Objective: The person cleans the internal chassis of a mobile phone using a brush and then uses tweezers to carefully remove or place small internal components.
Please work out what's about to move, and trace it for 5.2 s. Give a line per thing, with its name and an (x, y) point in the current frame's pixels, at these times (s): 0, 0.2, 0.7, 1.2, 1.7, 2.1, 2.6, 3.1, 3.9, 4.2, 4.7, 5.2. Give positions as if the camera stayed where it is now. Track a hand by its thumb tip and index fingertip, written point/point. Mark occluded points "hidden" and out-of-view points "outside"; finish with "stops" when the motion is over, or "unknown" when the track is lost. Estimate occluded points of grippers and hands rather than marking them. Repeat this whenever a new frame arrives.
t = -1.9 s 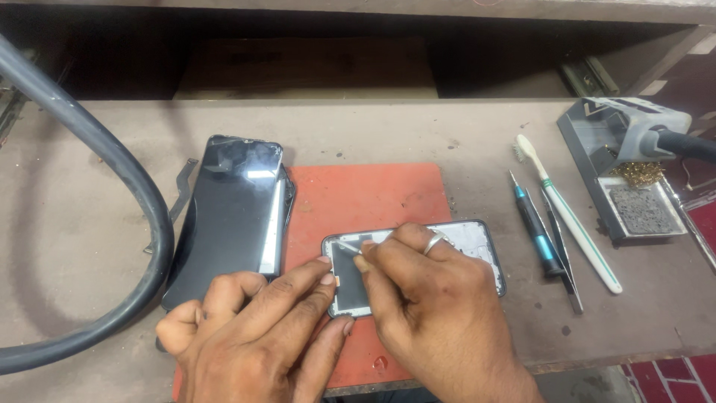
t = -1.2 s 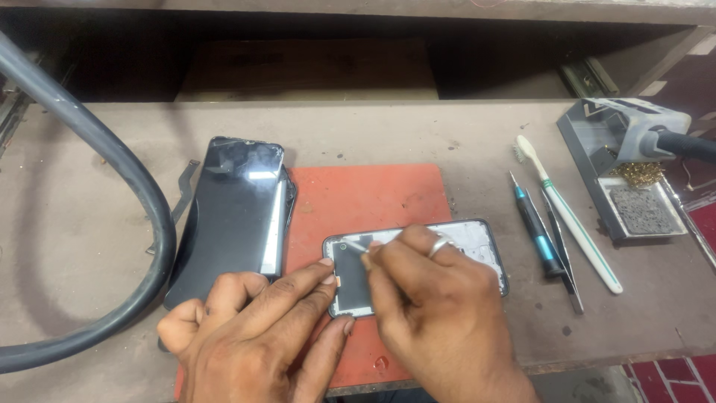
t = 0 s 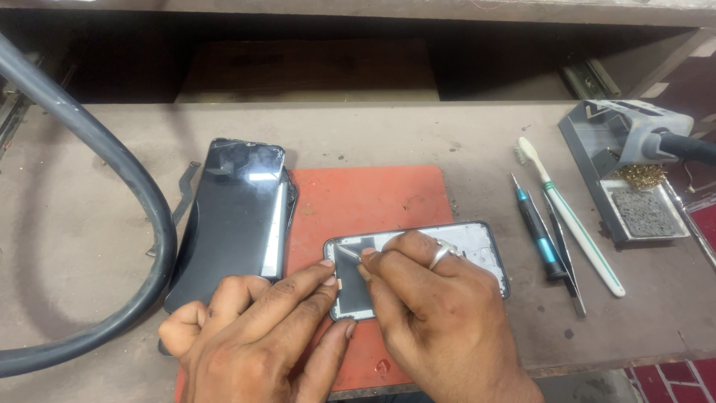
phone chassis: (415, 271) (416, 271) (410, 270) (400, 267) (403, 267) (404, 267) (403, 269) (403, 268) (413, 269) (449, 276) (460, 259) (443, 261)
curved silver tweezers: (360, 257) (362, 258) (376, 254) (407, 254) (463, 250) (378, 271) (439, 256) (447, 260) (496, 220) (511, 233) (496, 241) (496, 241)
white and green toothbrush: (568, 216) (568, 216) (568, 216) (568, 216) (568, 216) (568, 216) (568, 216) (568, 216) (568, 216) (568, 216) (573, 217) (607, 200)
left hand: (341, 329)/(324, 289) (342, 329)/(326, 289) (340, 328)/(335, 289) (343, 326)/(341, 292) (338, 326)/(337, 295) (339, 329)/(339, 295) (344, 330)/(337, 297) (341, 328)/(337, 296) (357, 334)/(346, 283) (447, 288)/(444, 228) (482, 252)/(474, 207) (450, 251)/(445, 216)
right hand: (375, 268)/(366, 261) (375, 271)/(369, 264) (390, 265)/(395, 267) (416, 264)/(416, 264) (465, 260)/(467, 255) (379, 274)/(377, 262) (436, 258)/(441, 256) (448, 263)/(453, 258) (499, 237)/(512, 219) (523, 240)/(533, 228) (583, 231)/(595, 214) (619, 227)/(626, 206)

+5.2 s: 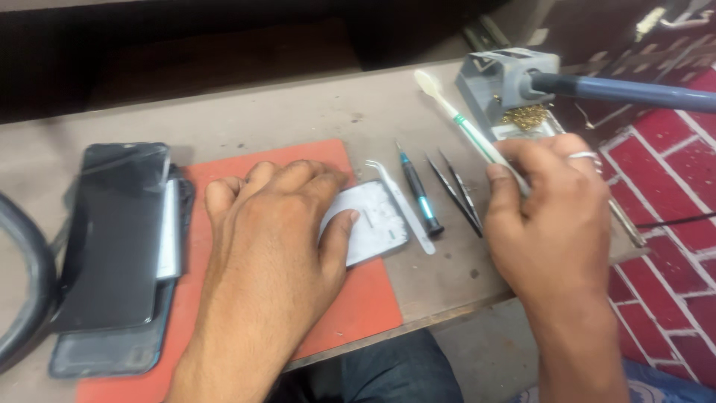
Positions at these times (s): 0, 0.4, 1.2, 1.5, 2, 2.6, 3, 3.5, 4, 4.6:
phone chassis: (345, 227) (314, 238) stops
white and green toothbrush: (483, 146) (337, 226) (459, 209) (313, 255) (303, 255) (362, 232) (341, 252) (328, 247) (389, 231) (310, 247)
left hand: (348, 216)/(341, 184) (279, 282)/(279, 242) (284, 310)/(281, 271) (283, 313)/(282, 273) (286, 309)/(285, 269) (285, 304)/(285, 269) (281, 305)/(283, 266) (281, 305)/(284, 269) (281, 305)/(284, 271) (281, 299)/(288, 269)
right hand: (497, 168)/(502, 149) (369, 244)/(361, 218) (467, 231)/(473, 209) (350, 275)/(343, 255) (338, 275)/(330, 253) (391, 258)/(385, 236) (370, 274)/(364, 255) (359, 275)/(359, 255) (412, 255)/(411, 236) (338, 266)/(336, 252)

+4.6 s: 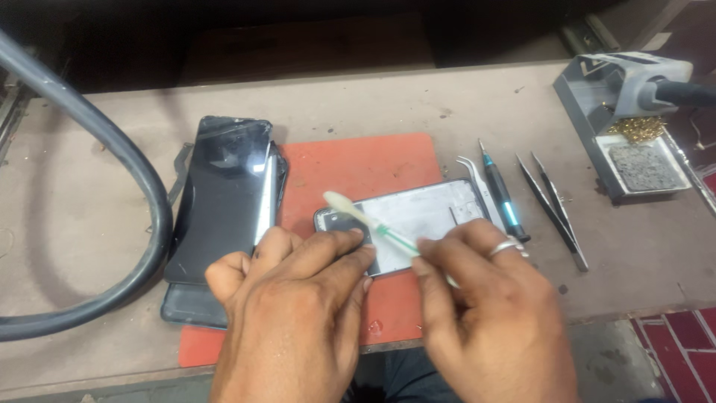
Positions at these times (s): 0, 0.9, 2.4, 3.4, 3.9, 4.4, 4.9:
white and green toothbrush: (397, 240) (404, 237) (521, 228) (453, 263) (538, 281) (558, 280) (444, 273)
right hand: (423, 263)/(422, 249) (430, 257)/(431, 245) (543, 252)/(549, 231) (478, 289)/(477, 277) (551, 298)/(558, 284) (580, 299)/(585, 280) (469, 295)/(469, 284)

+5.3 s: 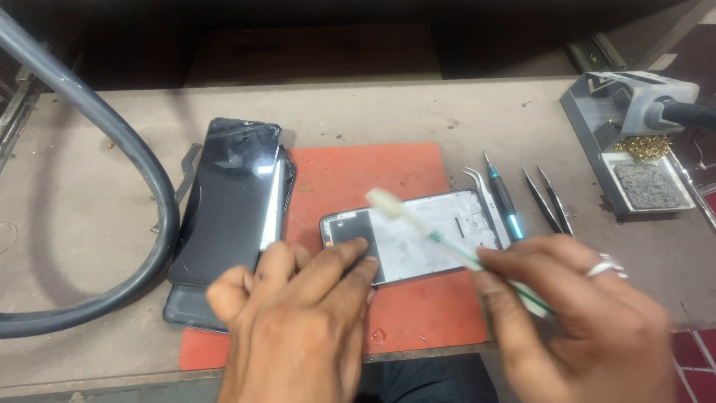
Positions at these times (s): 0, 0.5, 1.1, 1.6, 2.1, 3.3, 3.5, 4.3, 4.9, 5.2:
white and green toothbrush: (459, 252) (412, 219) (423, 221) (442, 227) (424, 265) (415, 266) (429, 294) (425, 298) (422, 271) (425, 296)
left hand: (361, 304)/(365, 269) (361, 321)/(358, 285) (361, 328)/(361, 289) (310, 272)/(324, 229) (333, 232)/(334, 213) (338, 234)/(334, 215) (336, 235)/(332, 216) stops
right hand: (490, 280)/(485, 266) (453, 238)/(433, 219) (465, 244)/(455, 223) (478, 241)/(475, 227) (489, 293)/(456, 266) (489, 288)/(448, 267) (503, 283)/(467, 287) (496, 301)/(455, 286) (496, 287)/(458, 266) (502, 292)/(455, 286)

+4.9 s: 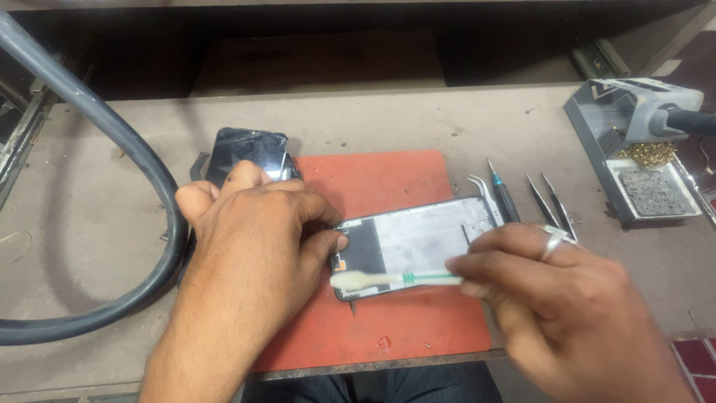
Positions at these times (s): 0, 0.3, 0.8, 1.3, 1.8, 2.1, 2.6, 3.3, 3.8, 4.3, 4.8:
phone chassis: (414, 247) (416, 247) (413, 248) (414, 250) (413, 245) (414, 245) (413, 247) (416, 242) (416, 205) (413, 220) (406, 244)
white and green toothbrush: (425, 278) (430, 302) (503, 289) (548, 294) (531, 301) (620, 286) (587, 262) (580, 216) (585, 204) (484, 213) (460, 204)
left hand: (340, 239)/(335, 224) (341, 238)/(334, 227) (340, 240)/(335, 220) (337, 241)/(334, 223) (397, 273)/(382, 233) (397, 274)/(382, 234) (398, 275)/(380, 237) (408, 270)/(397, 206) (412, 244)/(396, 222) (415, 250)/(394, 227) (360, 296)/(321, 203)
right hand: (501, 293)/(462, 272) (506, 299)/(459, 293) (563, 301)/(534, 288) (603, 312)/(579, 296) (578, 320)/(566, 305) (650, 310)/(645, 297) (607, 284)/(600, 253) (579, 238)/(597, 202) (577, 242)/(571, 209) (439, 310)/(480, 213) (460, 293)/(447, 154)

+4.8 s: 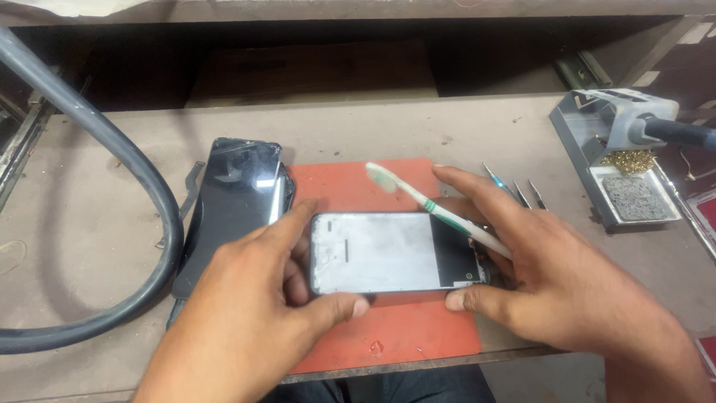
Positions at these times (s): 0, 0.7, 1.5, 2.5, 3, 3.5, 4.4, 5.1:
curved silver tweezers: (490, 236) (490, 236) (490, 236) (484, 218) (509, 201) (428, 245) (413, 251) (417, 249)
white and green toothbrush: (445, 216) (501, 191) (486, 197) stops
left hand: (353, 305)/(314, 214) (357, 317)/(311, 235) (354, 320)/(312, 236) (351, 320)/(315, 240) (355, 318)/(318, 240) (362, 323)/(326, 238) (360, 325)/(329, 244) (358, 329)/(328, 245)
right hand: (450, 301)/(436, 166) (508, 205)/(516, 192) (504, 229)/(524, 224) (494, 239)/(512, 228) (526, 222)/(543, 220) (436, 261)/(437, 241) (426, 264)/(426, 258) (430, 264)/(435, 264)

